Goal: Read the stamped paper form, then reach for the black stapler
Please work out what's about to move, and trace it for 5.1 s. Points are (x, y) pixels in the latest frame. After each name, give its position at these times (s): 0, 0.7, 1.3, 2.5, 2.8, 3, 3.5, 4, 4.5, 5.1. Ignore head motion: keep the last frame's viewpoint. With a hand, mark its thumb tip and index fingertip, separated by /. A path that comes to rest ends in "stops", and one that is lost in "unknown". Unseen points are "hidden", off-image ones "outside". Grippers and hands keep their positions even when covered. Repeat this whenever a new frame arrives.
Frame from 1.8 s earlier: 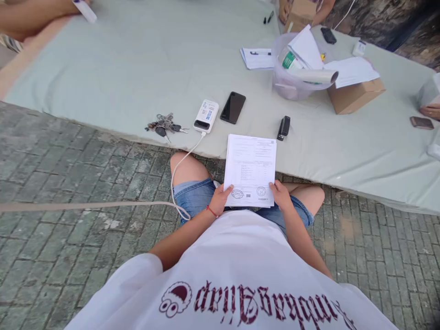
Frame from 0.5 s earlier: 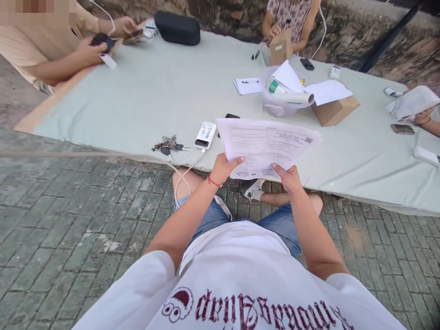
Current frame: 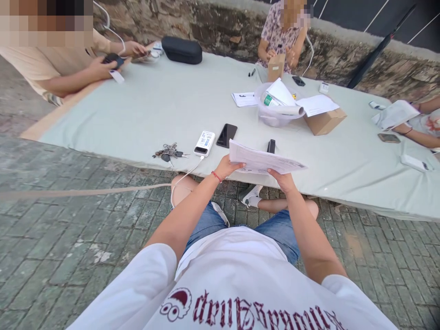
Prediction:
stamped white paper form: (265, 159) (244, 188) (241, 189) (247, 192) (248, 191) (247, 190) (247, 190) (246, 190) (245, 190) (241, 189)
left hand: (247, 166)/(245, 157) (235, 194)/(236, 194) (235, 197)/(236, 195) (234, 195)/(239, 197) (229, 187)/(232, 189) (232, 184)/(234, 185) (229, 185)/(230, 186) (227, 185)/(230, 187) (226, 186)/(229, 187) (223, 186)/(226, 189)
right hand: (267, 169)/(271, 157) (267, 193)/(263, 195) (264, 198)/(260, 202) (266, 190)/(265, 196) (268, 191)/(266, 195) (267, 191)/(264, 194) (270, 190)/(266, 191) (268, 190)/(265, 191) (268, 191)/(264, 193) (264, 196)/(264, 202)

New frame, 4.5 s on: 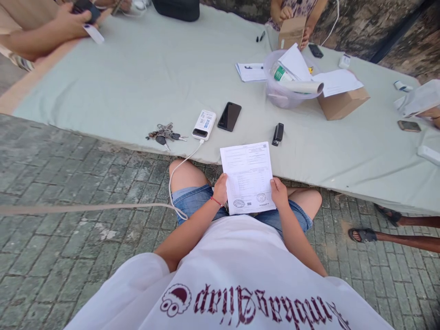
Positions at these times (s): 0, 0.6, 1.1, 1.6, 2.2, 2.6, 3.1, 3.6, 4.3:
stamped white paper form: (247, 178) (243, 177) (244, 177) (244, 177) (246, 177) (239, 173) (239, 173) (239, 173) (244, 177)
left hand: (228, 173)/(231, 174) (225, 173)/(227, 176) (225, 172)/(228, 175) (225, 173)/(228, 178) (226, 173)/(228, 178) (220, 171)/(222, 175) (221, 172)/(223, 176) (220, 172)/(223, 176) (225, 172)/(228, 175)
right hand: (272, 180)/(267, 181) (267, 185)/(266, 190) (269, 185)/(266, 187) (269, 184)/(267, 185) (269, 182)/(267, 185) (268, 187)/(266, 188) (271, 186)/(270, 189) (271, 187)/(270, 190) (266, 179)/(263, 180)

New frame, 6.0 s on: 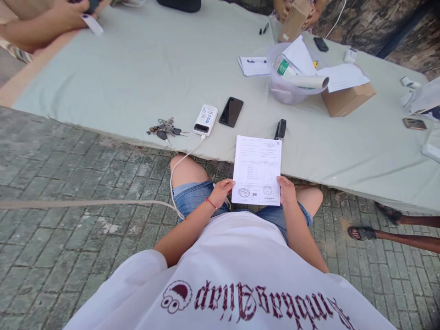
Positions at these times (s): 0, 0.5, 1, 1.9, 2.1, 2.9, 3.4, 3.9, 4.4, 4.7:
stamped white paper form: (257, 171) (259, 169) (258, 169) (250, 176) stops
left hand: (237, 183)/(236, 185) (238, 199)/(239, 197) (230, 194)/(230, 193) (228, 162)/(228, 165) (228, 162)/(228, 165) (224, 161)/(225, 166) (222, 162)/(222, 164) (222, 164)/(223, 166) (224, 163)/(223, 166) (231, 162)/(232, 164)
right hand: (277, 177)/(276, 178) (276, 177)/(276, 178) (277, 176)/(276, 176) (273, 183)/(270, 185) (273, 182)/(270, 184) (270, 183)/(270, 188) (271, 183)/(268, 183) (270, 183)/(267, 185) (271, 183)/(267, 186) (274, 182)/(270, 183)

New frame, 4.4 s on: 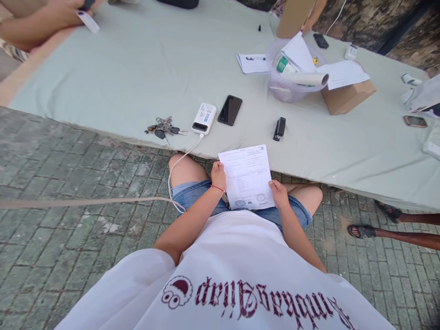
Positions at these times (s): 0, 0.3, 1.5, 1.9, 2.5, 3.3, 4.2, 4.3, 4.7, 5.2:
stamped white paper form: (247, 177) (250, 176) (272, 174) (275, 170) (283, 168) (284, 169) (282, 169) (281, 170) (277, 176) (275, 176)
left hand: (223, 162)/(222, 165) (230, 161)/(231, 163) (255, 172)/(254, 176) (259, 167)/(258, 172) (265, 176)/(265, 179) (261, 174)/(261, 180) (260, 173)/(261, 178) (260, 172)/(261, 178) (256, 178)/(255, 184) (254, 180)/(252, 187)
right hand: (270, 182)/(267, 184) (273, 181)/(270, 182) (292, 180)/(291, 180) (296, 176)/(295, 175) (302, 178)/(300, 179) (301, 181)/(299, 181) (304, 131)/(303, 130) (292, 123)/(296, 123) (276, 131)/(278, 138) (287, 133)/(284, 134)

